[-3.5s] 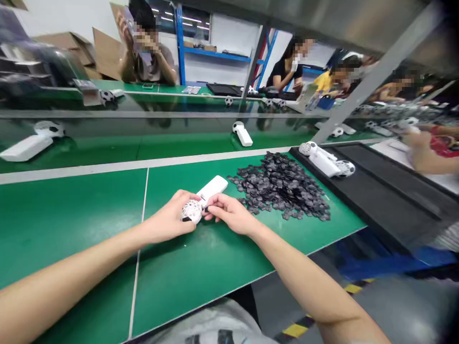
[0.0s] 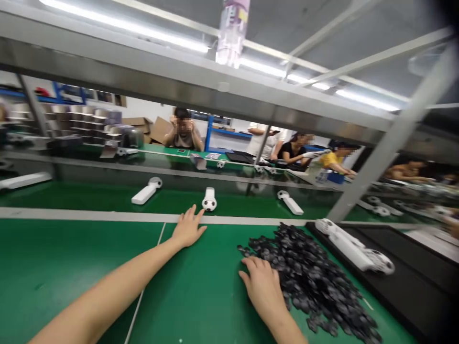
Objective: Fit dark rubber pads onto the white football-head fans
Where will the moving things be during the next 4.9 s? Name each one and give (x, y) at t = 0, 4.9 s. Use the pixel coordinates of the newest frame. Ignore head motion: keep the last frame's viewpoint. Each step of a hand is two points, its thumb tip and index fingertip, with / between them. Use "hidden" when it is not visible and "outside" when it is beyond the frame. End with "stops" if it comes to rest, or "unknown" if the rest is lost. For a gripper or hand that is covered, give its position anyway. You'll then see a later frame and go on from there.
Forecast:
right hand: (247, 270)/(243, 261) (234, 271)/(228, 272)

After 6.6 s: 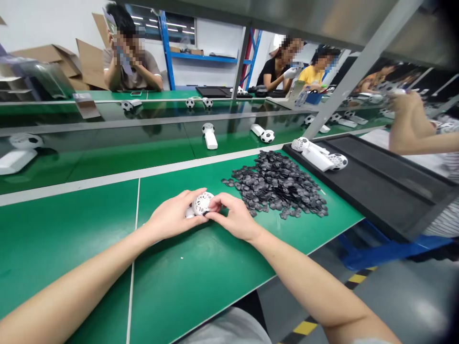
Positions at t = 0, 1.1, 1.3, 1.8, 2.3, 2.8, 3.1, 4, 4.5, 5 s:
white football-head fan: (199, 205) (201, 205) (201, 206) (188, 202) stops
dark rubber pad: (206, 213) (205, 214) (205, 215) (193, 209) (192, 213) (192, 212) hidden hidden hidden hidden
dark rubber pad: hidden hidden hidden hidden hidden (217, 199) (208, 212) (205, 207) (210, 205) (207, 211)
left hand: (207, 218)/(206, 190) (207, 216)/(206, 191) (200, 216)/(202, 194) (188, 207)/(201, 190) (186, 207)/(203, 192) (199, 218)/(204, 191) (206, 219)/(204, 193) (210, 213)/(205, 196) stops
right hand: (208, 215)/(211, 209) (212, 206)/(213, 192) (235, 192)/(235, 192) (233, 207)/(232, 207) (231, 198)/(232, 202) (220, 201)/(216, 201) (211, 213)/(206, 214) (212, 210)/(202, 203) (213, 207)/(212, 207) (209, 211)/(211, 212)

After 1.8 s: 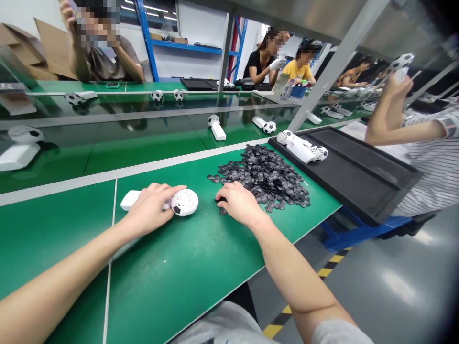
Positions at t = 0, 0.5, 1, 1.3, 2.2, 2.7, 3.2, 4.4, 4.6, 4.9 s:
dark rubber pad: hidden hidden (201, 198) (191, 211) (188, 207) (194, 204) (190, 210) stops
left hand: (171, 207)/(185, 189) (169, 208)/(187, 190) (183, 218)/(188, 189) (190, 219)/(188, 191) (193, 212)/(189, 194) stops
right hand: (220, 204)/(218, 203) (217, 195)/(218, 199) (204, 200)/(199, 199) (194, 212)/(190, 213) (195, 209)/(185, 203) (196, 206)/(196, 206) (192, 211)/(195, 211) (188, 213)/(197, 201) (189, 210)/(197, 202) (191, 209)/(198, 201)

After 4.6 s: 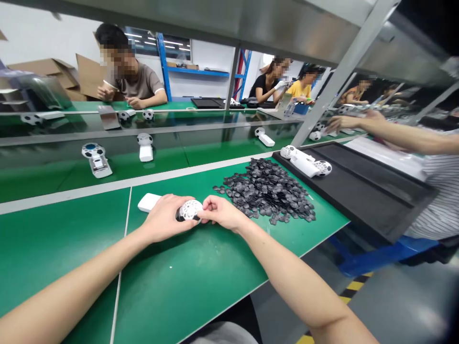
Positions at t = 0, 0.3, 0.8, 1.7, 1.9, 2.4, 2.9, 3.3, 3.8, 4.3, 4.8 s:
white football-head fan: (179, 208) (177, 206) (177, 205) (182, 201) (187, 202) (186, 204) (186, 204) (187, 204) (183, 205) (183, 202) (186, 201)
dark rubber pad: (196, 218) (196, 218) (197, 217) (179, 223) (190, 220) (184, 222) hidden hidden hidden hidden hidden
dark rubber pad: hidden hidden hidden hidden (214, 203) (203, 216) (197, 219) (198, 221) (190, 221) hidden hidden
dark rubber pad: hidden hidden hidden hidden hidden hidden hidden hidden hidden (205, 199) (197, 207)
left hand: (197, 222)/(196, 203) (197, 222)/(196, 203) (199, 221)/(196, 203) (192, 226)/(198, 205) (195, 225)/(199, 201) (190, 229)/(201, 204) (199, 224)/(200, 206) (196, 223)/(201, 207) (193, 226)/(197, 207) (186, 220)/(191, 202) (184, 221)/(191, 204)
right hand: (195, 218)/(203, 211) (197, 217)/(204, 210) (198, 215)/(203, 213) (222, 203)/(221, 205) (217, 200)/(213, 201) (205, 216)/(201, 217) (198, 219)/(201, 218) (201, 213)/(205, 214) (218, 192)/(214, 192) (207, 198)/(205, 196) (199, 208)/(196, 203)

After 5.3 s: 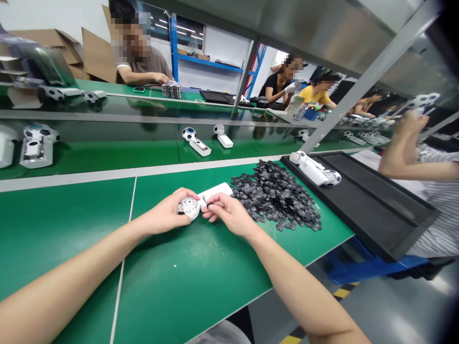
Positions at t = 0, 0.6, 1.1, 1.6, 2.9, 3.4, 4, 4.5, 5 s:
white football-head fan: (201, 202) (200, 202) (199, 203) (199, 203) (190, 138) stops
white football-head fan: (6, 145) (6, 145) (6, 145) (6, 145) hidden hidden (175, 223) (179, 223) (180, 223)
dark rubber pad: (208, 205) (208, 205) (207, 207) (198, 213) hidden hidden hidden hidden hidden
dark rubber pad: hidden hidden hidden hidden hidden hidden (214, 198) (197, 217) (195, 215)
right hand: (208, 206)/(207, 204) (210, 206)/(207, 204) (207, 210)/(207, 209) (198, 214)/(200, 212) (238, 196)/(231, 197) (227, 199)/(221, 194) (215, 200)/(212, 200) (198, 218)/(200, 217) (196, 218)/(200, 203)

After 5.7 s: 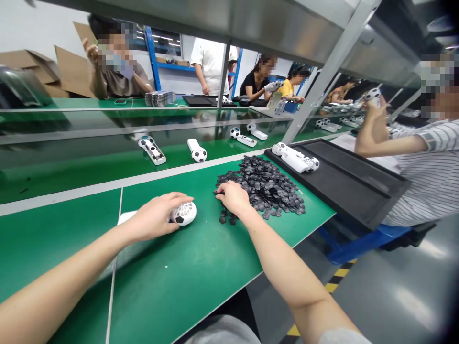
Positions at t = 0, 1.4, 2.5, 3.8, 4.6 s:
white football-head fan: (171, 215) (168, 208) (171, 209) (179, 203) (176, 202)
dark rubber pad: (216, 193) (191, 215) (189, 217) hidden hidden
dark rubber pad: hidden hidden hidden (201, 199) (183, 219)
left hand: (177, 222)/(193, 200) (193, 224)/(191, 198) (191, 220)/(190, 201) (182, 227)/(193, 203) (184, 224)/(192, 207)
right hand: (218, 196)/(218, 194) (194, 217)/(192, 216) (190, 217)/(196, 215) (204, 200)/(197, 196) (186, 218)/(185, 220)

